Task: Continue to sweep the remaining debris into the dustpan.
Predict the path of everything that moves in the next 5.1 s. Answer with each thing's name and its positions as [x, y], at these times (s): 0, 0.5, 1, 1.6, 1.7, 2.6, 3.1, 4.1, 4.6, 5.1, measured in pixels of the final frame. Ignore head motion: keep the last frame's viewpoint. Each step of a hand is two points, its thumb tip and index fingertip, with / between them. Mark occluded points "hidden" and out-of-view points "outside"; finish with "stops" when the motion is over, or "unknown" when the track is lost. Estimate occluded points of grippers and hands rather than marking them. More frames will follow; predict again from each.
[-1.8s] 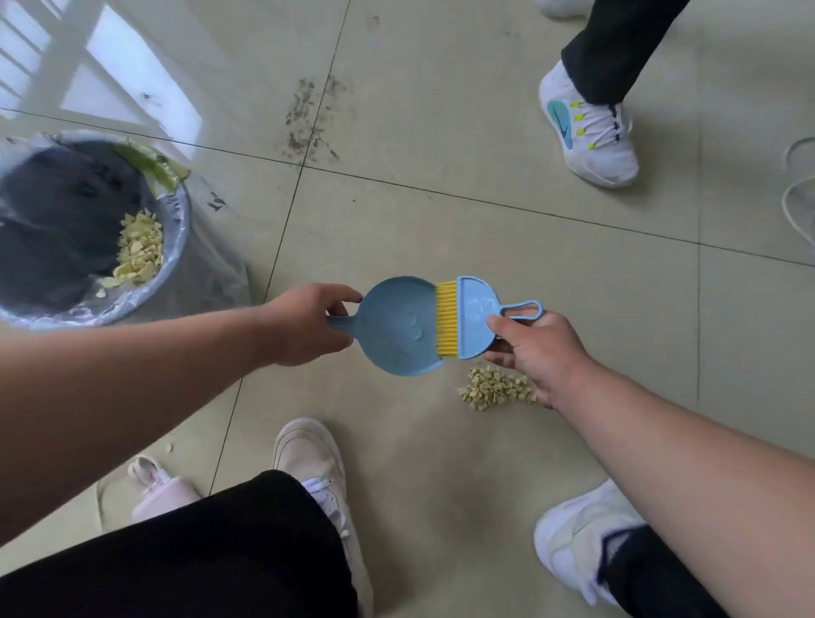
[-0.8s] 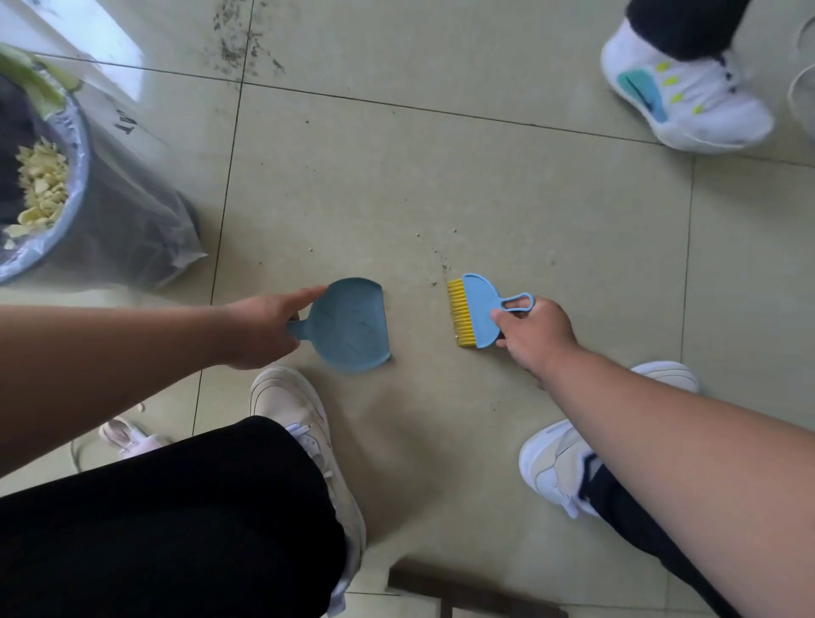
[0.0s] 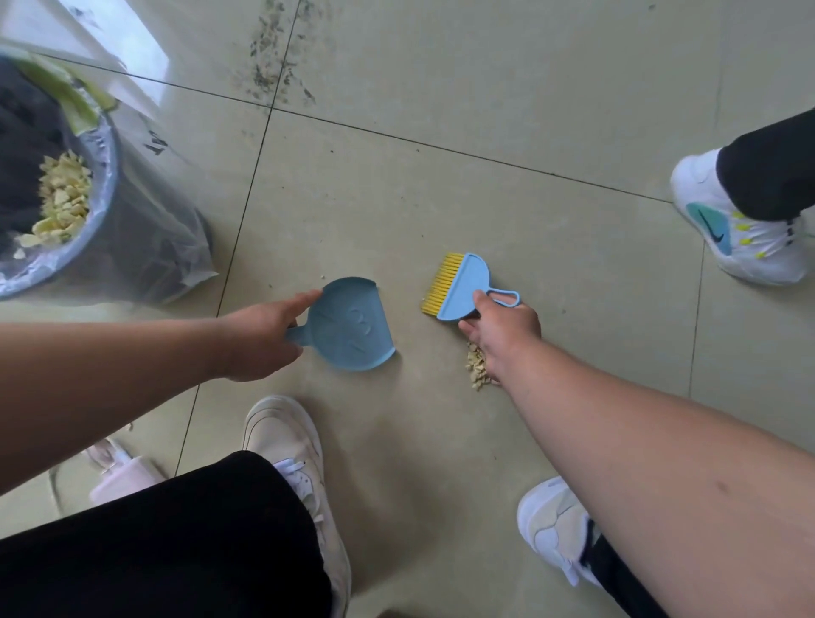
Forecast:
small blue dustpan: [349, 324] [324, 346] [259, 341] [293, 314] [301, 319] [400, 314] [419, 323] [428, 352] [430, 354] [412, 356]
blue hand brush with yellow bristles: [461, 287] [482, 309] [311, 287] [428, 274] [450, 284] [582, 307] [572, 308] [565, 360] [462, 351] [540, 359]
pile of pale yellow debris: [480, 367] [480, 367] [480, 367] [480, 367] [480, 367] [480, 367] [480, 367] [480, 367] [448, 353] [426, 363]
left hand: [297, 341]/[325, 286] [269, 363]/[291, 298] [198, 367]/[224, 324] [239, 343]/[258, 301] [247, 345]/[267, 304] [352, 320]/[370, 278] [391, 311]/[402, 276] [380, 352]/[403, 318] [402, 354]/[414, 317] [368, 358]/[382, 320]
right hand: [475, 295]/[479, 299] [495, 320]/[495, 323] [326, 290]/[325, 295] [443, 281]/[446, 285] [464, 293]/[468, 298] [597, 320]/[589, 325] [587, 327]/[582, 334] [567, 379]/[577, 404] [472, 378]/[471, 384] [548, 379]/[555, 400]

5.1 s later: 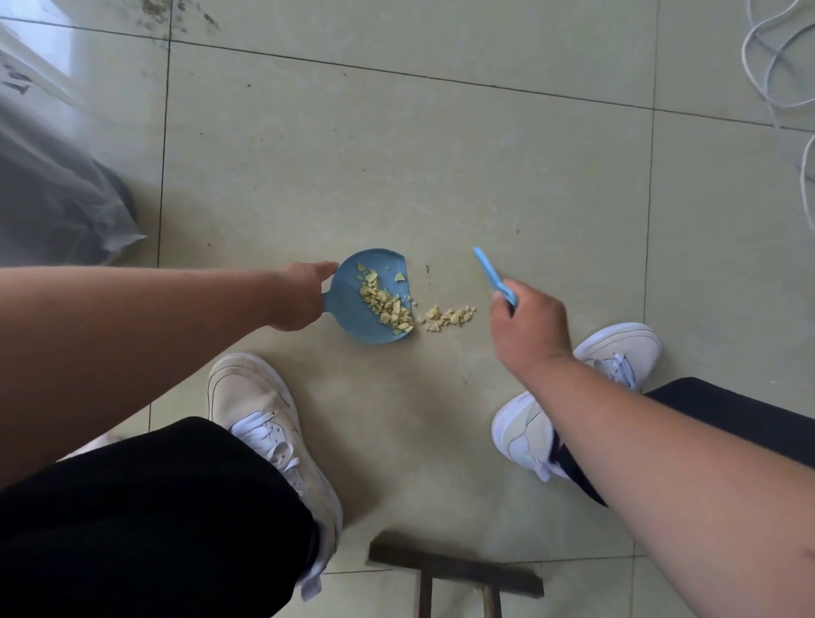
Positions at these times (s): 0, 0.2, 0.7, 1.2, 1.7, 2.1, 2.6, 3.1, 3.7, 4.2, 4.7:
small blue dustpan: [371, 296] [370, 301] [367, 305] [356, 302] [321, 304] [325, 305] [319, 314] [331, 307] [353, 287] [347, 287] [340, 290]
blue hand brush with yellow bristles: [493, 275] [500, 296] [383, 301] [454, 257] [394, 274] [444, 279] [420, 324] [448, 240] [452, 262] [371, 264] [457, 243]
pile of pale yellow debris: [392, 306] [391, 311] [373, 304] [372, 314] [335, 315] [340, 315] [335, 325] [347, 319] [364, 297] [363, 297] [345, 305]
left hand: [324, 302]/[334, 264] [320, 301]/[337, 262] [321, 312]/[343, 272] [293, 313]/[318, 287] [251, 311]/[266, 312] [262, 305]/[270, 314] [249, 318]/[261, 321] [264, 316]/[275, 313] [299, 305]/[297, 318] [291, 307]/[293, 321] [279, 305]/[282, 316]
right hand: [503, 295]/[511, 313] [507, 321]/[510, 331] [387, 329]/[389, 321] [466, 269]/[466, 277] [427, 291]/[411, 288] [470, 284]/[463, 277] [437, 315]/[435, 314] [468, 233]/[469, 241] [465, 273]/[467, 285] [386, 284]/[387, 300] [471, 253]/[470, 264]

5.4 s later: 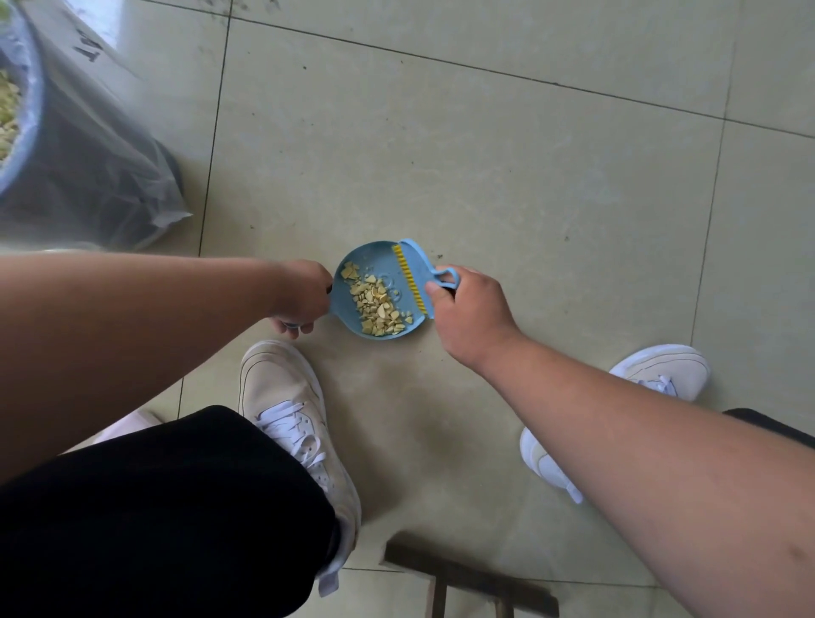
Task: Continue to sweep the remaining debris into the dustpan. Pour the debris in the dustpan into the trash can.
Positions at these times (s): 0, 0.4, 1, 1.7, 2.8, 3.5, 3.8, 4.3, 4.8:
small blue dustpan: [376, 289] [385, 283] [363, 247] [338, 265] outside outside outside outside outside
blue hand brush with yellow bristles: [418, 274] [446, 261] [540, 245] [387, 257] outside outside outside outside outside
pile of pale yellow debris: [376, 303] [385, 299] [364, 263] [336, 277] outside outside outside stops
left hand: [320, 301]/[315, 314] [324, 296]/[328, 308] [300, 266]/[304, 280] [283, 266]/[276, 282] outside/[16, 26] outside outside outside outside
right hand: [435, 284]/[435, 294] [469, 263]/[466, 261] [557, 251]/[552, 249] [406, 273]/[412, 291] outside outside outside outside outside

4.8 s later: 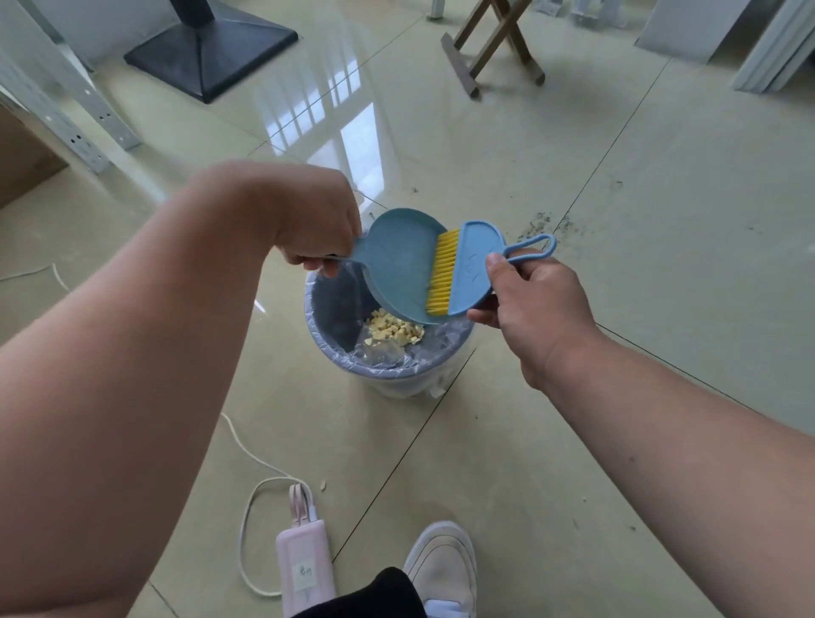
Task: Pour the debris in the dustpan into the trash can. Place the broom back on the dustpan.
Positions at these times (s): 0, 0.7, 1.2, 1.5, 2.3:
small blue dustpan: [402, 262] [782, 321] outside outside [778, 539]
blue hand brush with yellow bristles: [471, 268] [810, 292] outside outside [774, 544]
left hand: [332, 244]/[333, 270] [675, 372]/[711, 370] outside outside [737, 587]/[740, 585]
right hand: [496, 254]/[482, 268] outside outside outside [761, 600]/[757, 560]

